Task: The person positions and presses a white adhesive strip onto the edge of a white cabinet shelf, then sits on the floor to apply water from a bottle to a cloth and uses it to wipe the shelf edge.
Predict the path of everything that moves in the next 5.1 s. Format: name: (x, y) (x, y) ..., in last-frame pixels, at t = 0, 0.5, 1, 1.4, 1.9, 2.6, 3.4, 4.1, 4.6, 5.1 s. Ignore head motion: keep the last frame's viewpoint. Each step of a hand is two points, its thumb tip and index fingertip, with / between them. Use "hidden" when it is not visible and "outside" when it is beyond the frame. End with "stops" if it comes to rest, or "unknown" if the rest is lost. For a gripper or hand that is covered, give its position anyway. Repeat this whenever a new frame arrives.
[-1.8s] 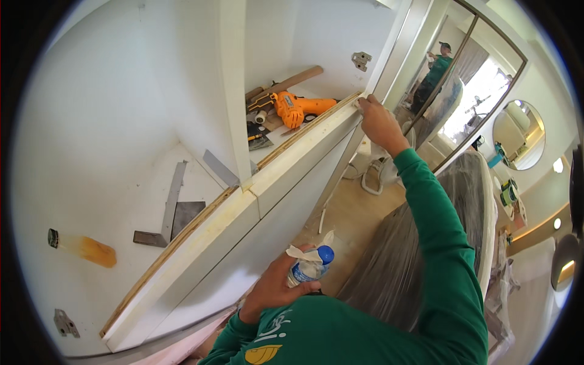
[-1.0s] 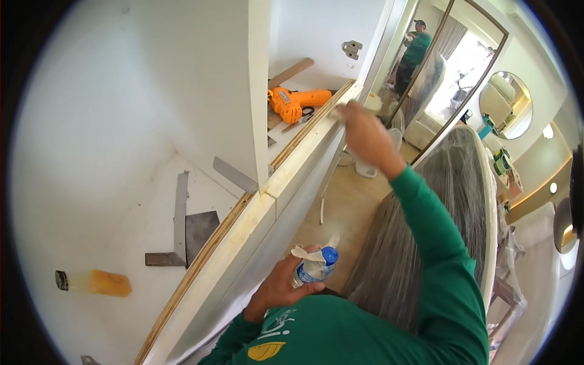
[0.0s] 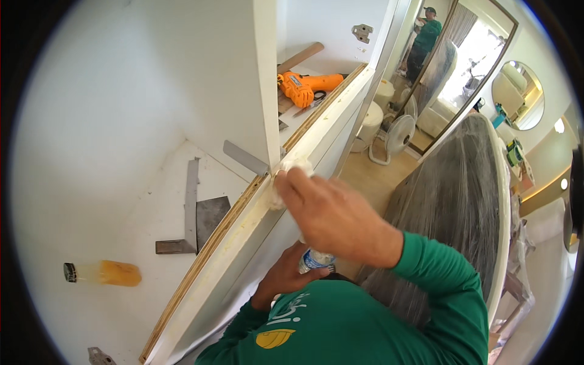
clear plastic water bottle with blue cap: (317, 260) (310, 266) (314, 257) (330, 249) (329, 285) (294, 352) (288, 320) (288, 312) (291, 313) (282, 314)
white wiping cloth: (290, 177) (330, 128) (306, 157) (320, 133) (354, 230) (308, 326) (299, 299) (376, 133) (369, 131) (357, 142)
left hand: (328, 274)/(322, 235) (320, 281)/(310, 246) (331, 267)/(307, 244) (348, 255)/(314, 237) (338, 279)/(294, 278) (291, 350)/(260, 351) (295, 315)/(266, 315) (289, 304)/(261, 298) (290, 304)/(263, 298) (281, 306)/(254, 298)
right hand: (312, 204)/(290, 179) (346, 145)/(330, 120) (310, 169)/(300, 150) (322, 152)/(311, 136) (340, 208)/(331, 205) (287, 339)/(275, 335) (307, 301)/(292, 294) (366, 107)/(344, 96) (342, 96)/(348, 87) (350, 106)/(349, 96)

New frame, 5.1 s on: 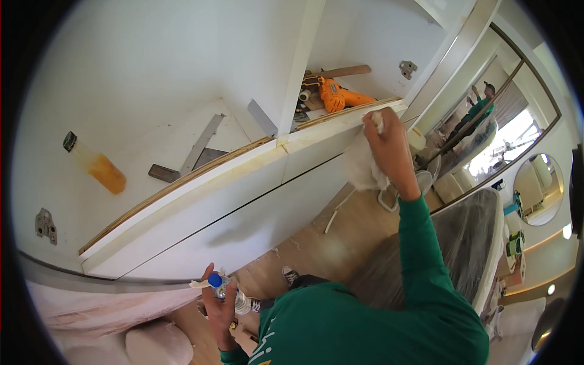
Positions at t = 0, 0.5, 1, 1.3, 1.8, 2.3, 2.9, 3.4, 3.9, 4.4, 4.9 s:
clear plastic water bottle with blue cap: (231, 293) (232, 295) (236, 289) (241, 294) (237, 290) (240, 278) (234, 283) (92, 279) (176, 78) (174, 92) (175, 97)
white wiping cloth: (364, 159) (345, 176) (314, 209) (421, 125) (403, 103) (411, 124) (372, 158) (400, 122) (367, 125) (310, 159) (302, 168)
left hand: (233, 285)/(212, 266) (236, 287)/(216, 268) (239, 281)/(219, 259) (243, 286)/(224, 265) (240, 283)/(221, 262) (246, 273)/(230, 248) (244, 283)/(227, 256) (65, 267)/(52, 148) (194, 61)/(169, 61) (181, 72)/(162, 69) (151, 112)/(131, 103)
right hand: (370, 123)/(372, 116) (348, 141)/(349, 122) (314, 168)/(308, 143) (425, 106)/(427, 99) (400, 115)/(397, 106) (384, 129)/(381, 118) (373, 131)/(363, 117) (379, 129)/(369, 114) (362, 134)/(354, 116) (319, 147)/(311, 128) (280, 160)/(277, 145)

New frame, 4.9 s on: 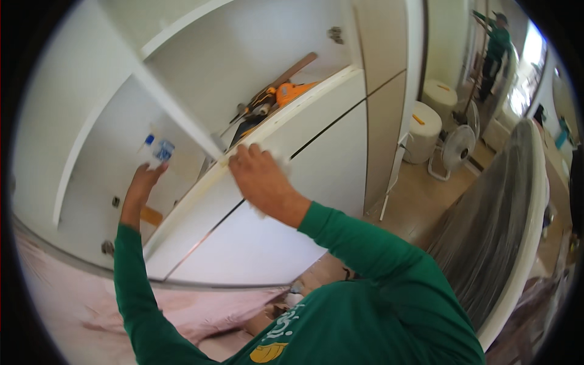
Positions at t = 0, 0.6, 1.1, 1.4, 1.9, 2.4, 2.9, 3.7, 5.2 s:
clear plastic water bottle with blue cap: (167, 153) (167, 153) (167, 153) (167, 153) (167, 153) (167, 153) (167, 153) (167, 153) (214, 260)
white wiping cloth: (274, 170) (283, 176) (364, 69) (345, 81) (293, 117) (232, 193) (205, 210) (210, 237) (273, 255)
left hand: (165, 166)/(154, 163) (210, 228)/(182, 191) (227, 226)/(203, 198) (228, 236)/(206, 214) (203, 241)/(181, 222) (170, 268)/(152, 256) (162, 293)/(145, 283) (158, 208)/(142, 193) (227, 271)/(206, 239)
right hand: (251, 170)/(245, 159) (278, 144)/(271, 132) (363, 70)/(356, 63) (346, 85)/(343, 79) (285, 142)/(270, 131) (215, 218)/(202, 204) (209, 226)/(191, 218) (214, 227)/(203, 222) (261, 227)/(255, 229)

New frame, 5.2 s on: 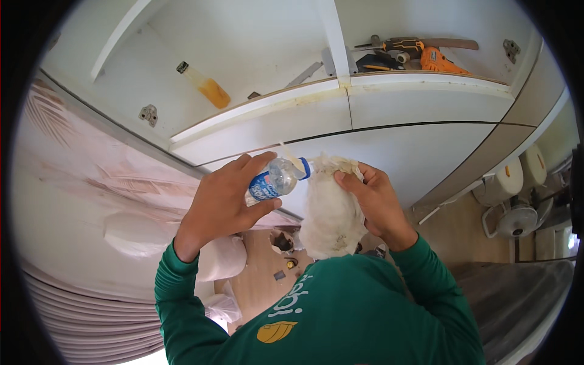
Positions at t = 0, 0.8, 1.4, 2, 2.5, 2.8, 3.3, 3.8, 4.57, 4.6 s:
clear plastic water bottle with blue cap: (270, 183) (284, 198) (275, 196) (235, 218) (238, 216) (235, 220) (231, 223) (236, 225) (241, 222) (242, 222)
white wiping cloth: (331, 208) (331, 235) (332, 226) (373, 83) (340, 101) (355, 104) (340, 89) (315, 101) (319, 102) (303, 105)
left hand: (275, 200)/(272, 154) (279, 214)/(286, 174) (280, 216)/(277, 176) (245, 238)/(245, 198) (237, 237)/(250, 195) (233, 241)/(247, 199) (226, 246)/(242, 204) (228, 245)/(249, 210) (235, 239)/(255, 207) (235, 240)/(256, 208)
right hand: (338, 174)/(329, 170) (337, 199)/(327, 194) (343, 190)/(333, 186) (342, 111)/(335, 92) (320, 122)/(311, 101) (328, 119)/(320, 96) (331, 116)/(316, 93) (324, 126)/(307, 104) (305, 129)/(285, 112) (309, 127)/(289, 111)

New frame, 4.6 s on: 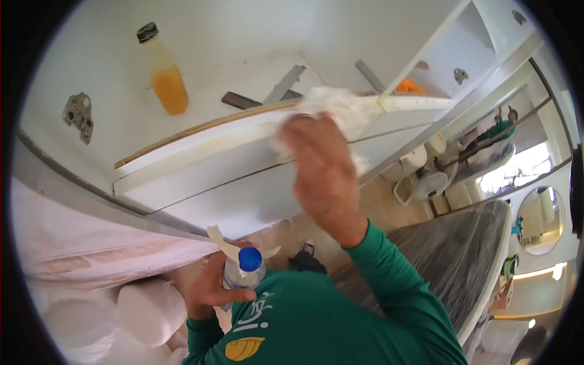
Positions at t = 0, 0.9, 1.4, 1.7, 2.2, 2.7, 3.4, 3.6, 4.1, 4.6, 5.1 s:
clear plastic water bottle with blue cap: (244, 273) (239, 278) (245, 266) (249, 266) (258, 263) (253, 265) (290, 265) (303, 258) (325, 257) (302, 275) (299, 271)
white wiping cloth: (333, 117) (402, 111) (400, 113) (431, 116) (371, 140) (419, 116) (437, 107) (397, 121) (424, 121) (380, 116) (351, 121)
left hand: (256, 298)/(250, 248) (247, 304)/(246, 255) (253, 294)/(253, 247) (255, 292)/(258, 245) (261, 291)/(267, 244) (258, 292)/(265, 246) (295, 295)/(301, 240) (307, 288)/(313, 237) (333, 280)/(327, 242) (318, 294)/(302, 253) (315, 296)/(300, 253)
right hand: (334, 141)/(318, 122) (390, 127)/(386, 105) (385, 130)/(378, 110) (400, 127)/(396, 108) (384, 131)/(380, 109) (388, 126)/(386, 107) (431, 117)/(429, 101) (391, 124)/(389, 104) (406, 121)/(406, 106) (375, 126)/(367, 110) (354, 126)/(349, 117)

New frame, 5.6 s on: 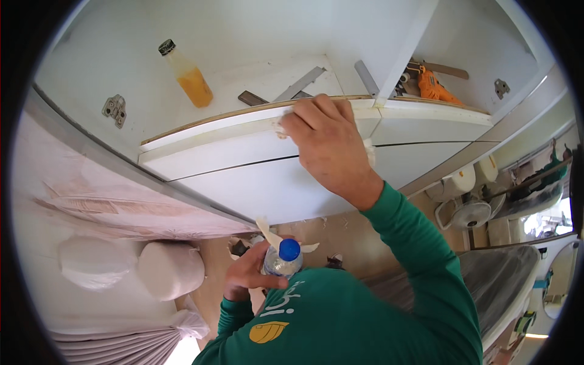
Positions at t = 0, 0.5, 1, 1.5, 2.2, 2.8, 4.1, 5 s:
clear plastic water bottle with blue cap: (283, 260) (276, 257) (289, 252) (288, 259) (262, 270) (253, 273) (286, 290) (359, 227)
white wiping cloth: (324, 135) (361, 125) (363, 124) (398, 141) (271, 149) (235, 154) hidden (360, 268)
left hand: (285, 287)/(293, 242) (278, 286)/(286, 238) (289, 279)/(302, 234) (293, 287)/(305, 238) (264, 299)/(271, 249) (260, 300)/(263, 253) (290, 319)/(294, 265) (358, 252)/(362, 203)
right hand: (311, 133)/(303, 128) (364, 130)/(356, 120) (360, 130)/(353, 122) (338, 130)/(327, 118) (218, 159)/(206, 146) (185, 166)/(182, 157) (311, 123)/(307, 113) (338, 248)/(346, 217)

